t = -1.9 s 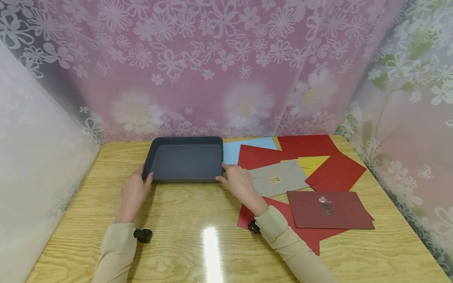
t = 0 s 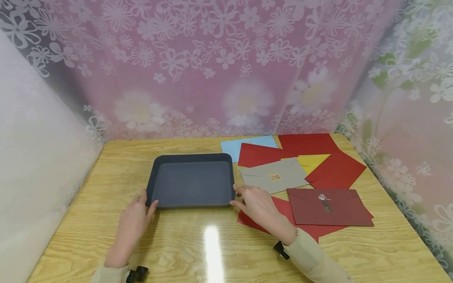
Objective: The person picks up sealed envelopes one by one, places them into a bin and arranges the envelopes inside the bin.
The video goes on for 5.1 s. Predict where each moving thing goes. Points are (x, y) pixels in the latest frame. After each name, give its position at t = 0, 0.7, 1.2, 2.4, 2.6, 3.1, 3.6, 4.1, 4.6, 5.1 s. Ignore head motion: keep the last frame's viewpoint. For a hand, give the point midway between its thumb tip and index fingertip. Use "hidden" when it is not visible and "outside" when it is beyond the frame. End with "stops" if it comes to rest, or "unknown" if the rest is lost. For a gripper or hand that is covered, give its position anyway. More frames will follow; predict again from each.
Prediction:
maroon envelope with flower emblem: (329, 207) (329, 207) (329, 207) (329, 207) (329, 207) (329, 207) (329, 207) (329, 205) (325, 194) (309, 175)
left hand: (157, 196) (163, 198) (181, 202) (178, 206) stops
right hand: (237, 196) (244, 198) (244, 198) (257, 186) (280, 177) (321, 189) (327, 197) (327, 191) (325, 176) (310, 156)

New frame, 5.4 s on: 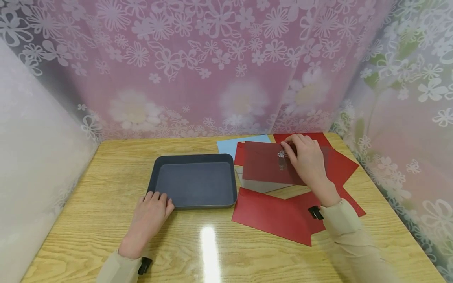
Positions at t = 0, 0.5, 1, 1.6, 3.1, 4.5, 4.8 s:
maroon envelope with flower emblem: (285, 164) (233, 162) (199, 166) (199, 180) (199, 191) stops
right hand: (288, 145) (242, 142) (216, 152) (213, 165) (258, 170) (281, 207) (282, 197)

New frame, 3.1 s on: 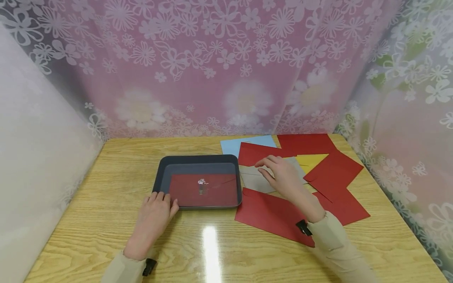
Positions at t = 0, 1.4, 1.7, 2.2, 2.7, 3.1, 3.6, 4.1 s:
red envelope: (275, 217) (277, 220) (281, 212) (290, 203) (292, 190) (279, 182) (249, 176) (210, 167)
right hand: (261, 170) (285, 207) (286, 198) (289, 185) (293, 171) (280, 163) (249, 157) (223, 152)

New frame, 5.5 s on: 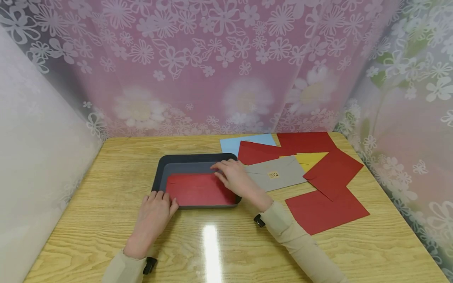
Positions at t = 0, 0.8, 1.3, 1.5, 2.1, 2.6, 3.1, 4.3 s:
red envelope: (333, 173) (333, 173) (333, 173) (333, 173) (332, 173) (325, 179) (320, 182) (320, 186)
right hand: (218, 172) (273, 155) (309, 173) (321, 180) (326, 193) (307, 195) (297, 194) (324, 177)

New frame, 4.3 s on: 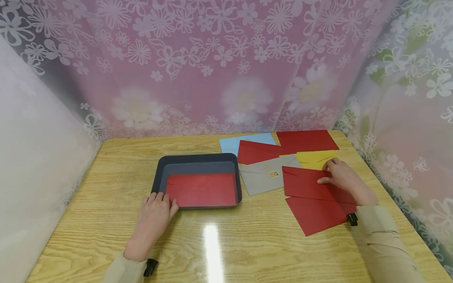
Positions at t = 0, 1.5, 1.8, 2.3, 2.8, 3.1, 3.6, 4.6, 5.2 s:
red envelope: (321, 186) (316, 177) (314, 172) (292, 164) (248, 162) (217, 162) (202, 179) (201, 190) (201, 190)
right hand: (325, 176) (317, 161) (313, 155) (294, 143) (255, 142) (236, 147) (222, 165) (226, 175) (266, 168)

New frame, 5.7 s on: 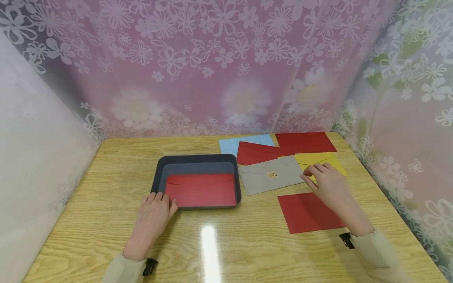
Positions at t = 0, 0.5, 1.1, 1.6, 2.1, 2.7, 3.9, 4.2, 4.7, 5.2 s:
red envelope: (319, 211) (319, 210) (320, 211) (317, 208) (318, 201) (307, 184) (213, 168) (202, 177) (200, 188) (201, 190)
right hand: (307, 178) (312, 198) (314, 204) (312, 195) (308, 183) (293, 167) (222, 151) (212, 161) (211, 172) (229, 163)

